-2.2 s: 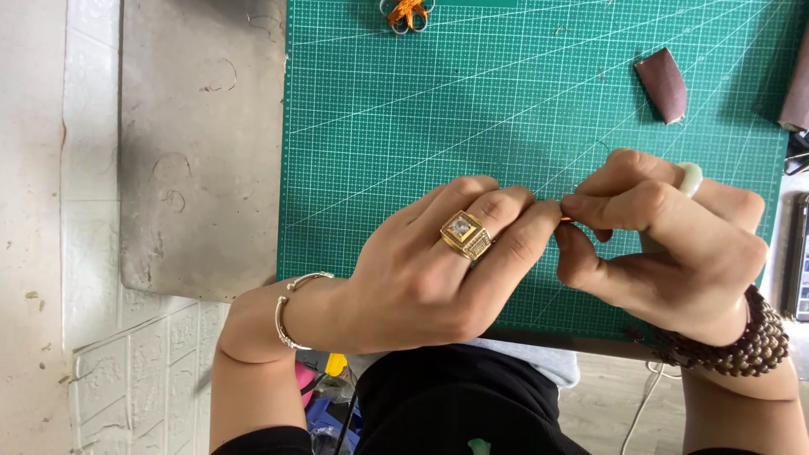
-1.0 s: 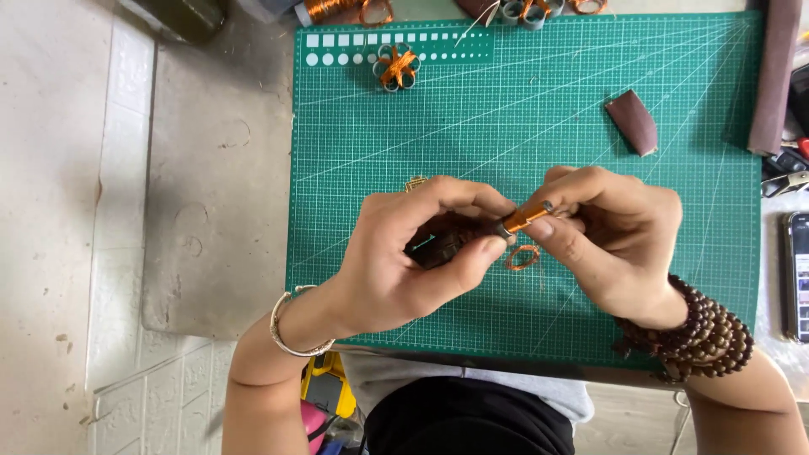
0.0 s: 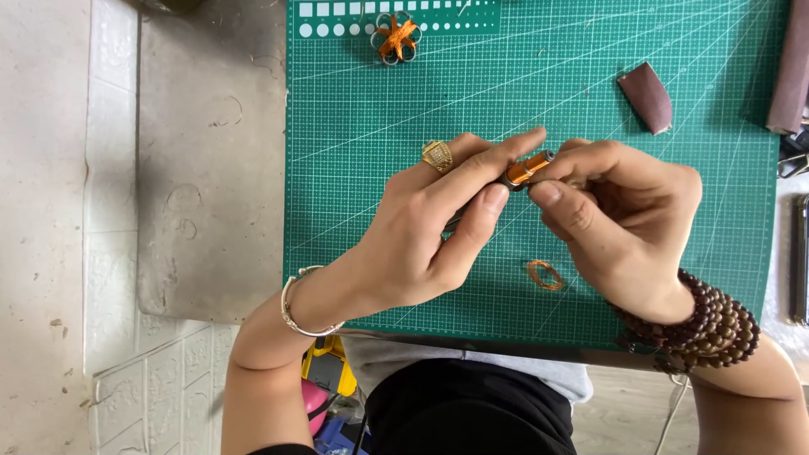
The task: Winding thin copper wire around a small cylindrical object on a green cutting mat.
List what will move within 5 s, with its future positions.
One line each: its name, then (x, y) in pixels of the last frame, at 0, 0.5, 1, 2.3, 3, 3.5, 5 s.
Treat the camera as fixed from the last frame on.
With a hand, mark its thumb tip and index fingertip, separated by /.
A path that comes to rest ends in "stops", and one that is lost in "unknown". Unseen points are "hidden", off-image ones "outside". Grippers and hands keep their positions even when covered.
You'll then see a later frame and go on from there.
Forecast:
dark cylindrical tool with copper-wound tip: (508, 181) (503, 178) (511, 181) (508, 181) (504, 186) (488, 190) (524, 219)
small coil of thin copper wire: (545, 274) (548, 269) (552, 258) (551, 243) (549, 242) (560, 213) (514, 161)
left hand: (499, 192)/(535, 135) (507, 194)/(520, 165) (498, 197)/(533, 140) (500, 196)/(516, 170) (509, 197)/(527, 170) (504, 205)/(520, 172) (509, 201)/(515, 200)
right hand: (537, 189)/(537, 183) (539, 200)/(539, 193) (542, 197)/(541, 188) (543, 200)/(542, 187) (546, 212)/(542, 195) (578, 175)/(590, 122) (531, 220)/(554, 201)

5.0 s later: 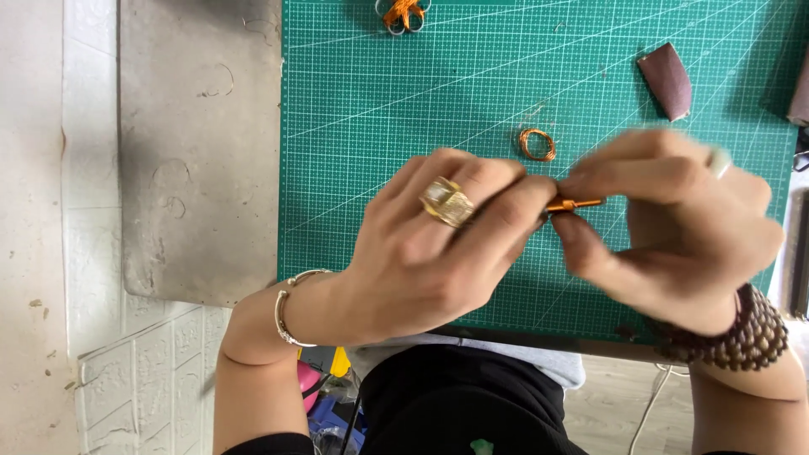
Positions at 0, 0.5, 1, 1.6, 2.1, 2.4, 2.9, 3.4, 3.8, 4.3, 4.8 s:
dark cylindrical tool with copper-wound tip: (546, 209) (516, 189) (518, 180) (522, 160) (532, 176) (533, 203) (544, 228) (539, 242) (531, 238) (493, 138) (518, 157)
small coil of thin copper wire: (536, 144) hidden hidden (558, 205) (569, 235) (574, 253) (562, 245) (560, 228) (545, 223) (525, 215) (604, 185)
left hand: (530, 188)/(539, 188) (535, 206)/(542, 171) (537, 200)/(542, 160) (521, 180)/(537, 176) (528, 179)/(514, 170) (547, 204)/(514, 191) (551, 234)/(513, 214) (543, 242)/(510, 226) (535, 242)/(502, 225) (515, 156)/(536, 139) (520, 164)/(561, 156)
right hand: (551, 209)/(578, 190) (573, 197)/(571, 190) (562, 195)/(560, 188) (556, 174)/(553, 168) (546, 183)/(553, 181) (549, 186)/(555, 194) (550, 208)/(558, 198) (565, 212)/(562, 201) (554, 199)/(552, 199) (548, 212)/(535, 195) (552, 227)/(551, 198)

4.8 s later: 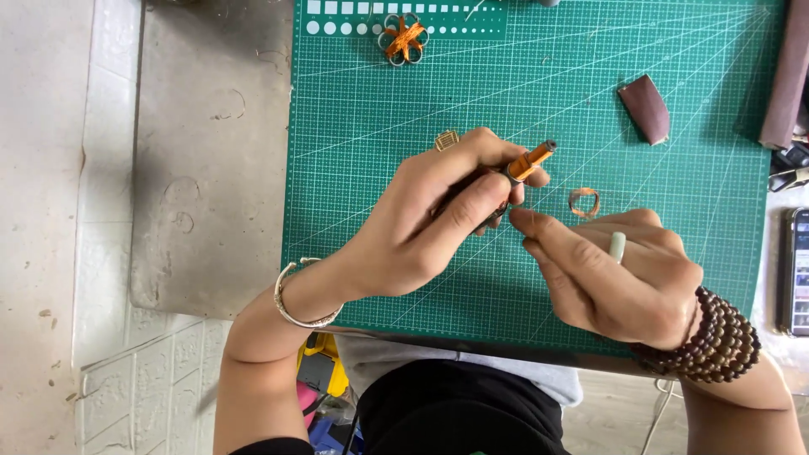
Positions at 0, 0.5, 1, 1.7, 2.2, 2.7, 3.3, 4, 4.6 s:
dark cylindrical tool with copper-wound tip: (503, 176) (502, 187) (486, 172) (493, 150) (520, 176) (517, 199) (524, 208) (499, 168) (475, 155)
small coil of thin copper wire: (584, 202) (573, 227) hidden hidden hidden (576, 152) (560, 171) (541, 194) hidden
left hand: (504, 182)/(543, 176) (513, 203)/(535, 178) (506, 188)/(520, 158) (493, 146)/(526, 87) (512, 189)/(528, 141) (522, 209)/(509, 191) (526, 219)/(512, 202) (512, 186)/(507, 163) (487, 161)/(483, 155)
right hand: (538, 241)/(537, 214) (529, 250)/(528, 227) (561, 211)/(566, 185) (535, 179)/(538, 152) (540, 201)/(539, 181) (536, 187)/(533, 174) (538, 190)/(539, 184) (533, 165)/(523, 169) (496, 173)/(491, 173)

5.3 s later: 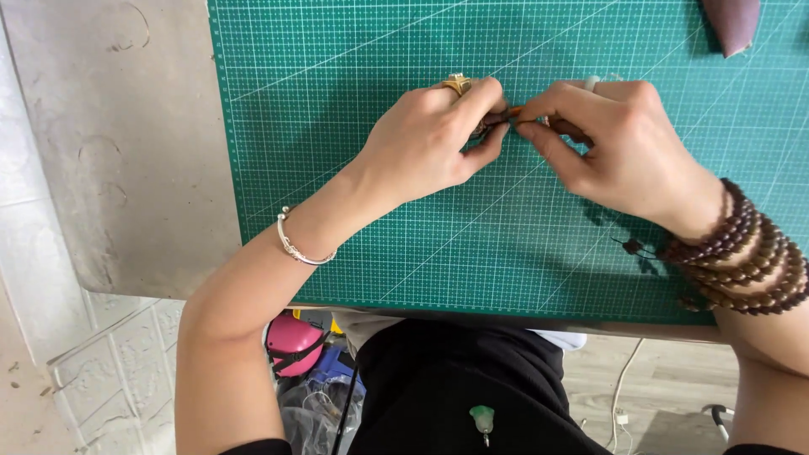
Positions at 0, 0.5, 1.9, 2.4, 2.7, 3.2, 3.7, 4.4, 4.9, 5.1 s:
dark cylindrical tool with copper-wound tip: (496, 119) (507, 154) (478, 120) (469, 100) (468, 102) (474, 104) (479, 110) (479, 101) stops
small coil of thin copper wire: hidden hidden (530, 159) (530, 159) (530, 159) (530, 159) (530, 159) (526, 115) hidden hidden
left hand: (505, 125)/(494, 114) (515, 157)/(500, 144) (501, 113)/(509, 105) (486, 104)/(477, 120) (491, 104)/(477, 123) (500, 112)/(482, 122) (490, 87)/(484, 106) stops
right hand: (523, 127)/(522, 119) (528, 132)/(533, 130) (526, 119)/(527, 113) (513, 127)/(510, 123) (511, 125)/(508, 122) (507, 117)/(508, 114) (491, 118)/(500, 126) (499, 100)/(505, 88) (499, 95)/(501, 95) (500, 94)/(502, 95)

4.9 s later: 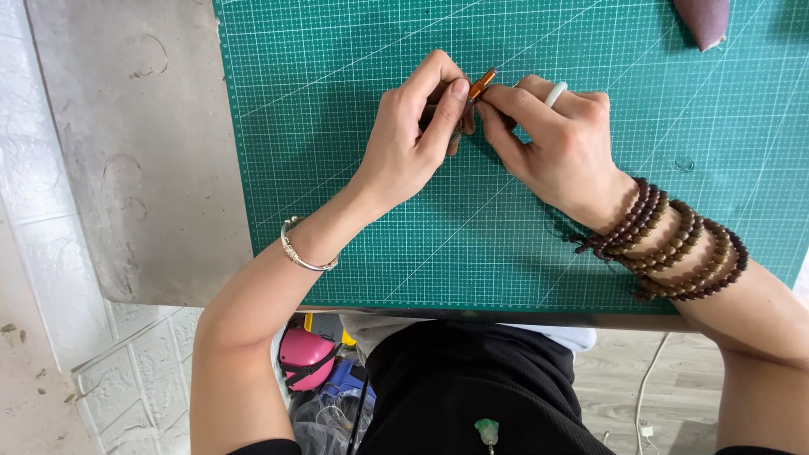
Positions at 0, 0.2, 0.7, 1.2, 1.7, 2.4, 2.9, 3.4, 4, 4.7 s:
dark cylindrical tool with copper-wound tip: (463, 104) (464, 103) (464, 106) (455, 110) (448, 118) (450, 116) (452, 106) (454, 89) (453, 94) (461, 117)
small coil of thin copper wire: hidden hidden hidden hidden hidden (484, 123) (483, 126) (480, 125) (480, 130) (469, 169)
left hand: (466, 87)/(462, 110) (466, 88)/(465, 109) (465, 86)/(463, 110) (458, 90)/(460, 111) (455, 88)/(452, 110) (459, 86)/(458, 107) (467, 93)/(468, 101) (468, 87)/(464, 106) (460, 96)/(469, 109) (481, 119)/(482, 109)
right hand: (484, 98)/(486, 99) (484, 98)/(486, 99) (488, 101)/(487, 105) (488, 103)/(480, 100) (485, 105)/(477, 102) (484, 99)/(478, 105) (488, 104)/(474, 95) (490, 104)/(477, 94) (487, 107)/(478, 102) (499, 117)/(499, 112)

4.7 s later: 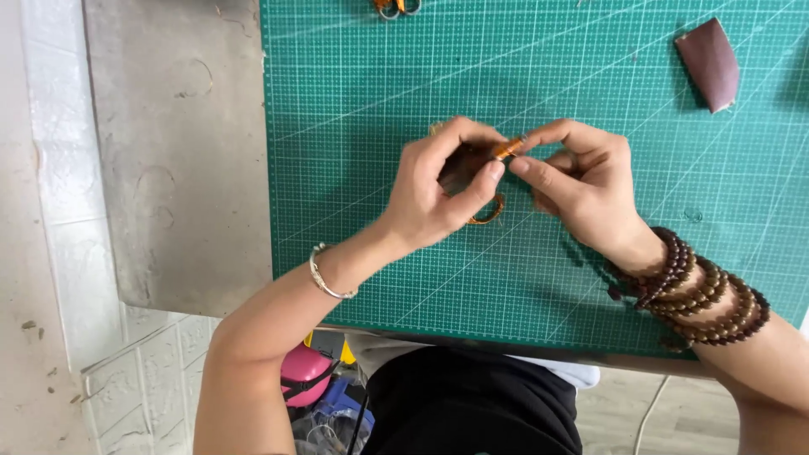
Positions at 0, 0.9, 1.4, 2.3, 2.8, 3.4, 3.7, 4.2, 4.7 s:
dark cylindrical tool with copper-wound tip: (483, 161) (474, 161) (480, 142) (535, 222) (546, 274) (557, 272) (516, 235) (523, 209) (555, 264)
small coil of thin copper wire: (487, 209) (486, 209) (495, 196) (559, 212) (621, 227) (585, 276) (568, 279) hidden hidden
left hand: (502, 167)/(503, 156) (490, 151)/(499, 153) (495, 151)/(494, 131) (533, 225)/(520, 209) (537, 277)/(519, 251) (539, 265)/(550, 272) (538, 250)/(541, 238) (519, 212)/(513, 205) (527, 245)/(506, 268)
right hand: (517, 163)/(518, 158) (516, 161)/(507, 155) (518, 168)/(516, 160) (564, 201)/(560, 193) (559, 241)/(557, 235) (567, 235)/(556, 230) (568, 223)/(554, 212) (555, 246)/(555, 241) (569, 232)/(576, 232)

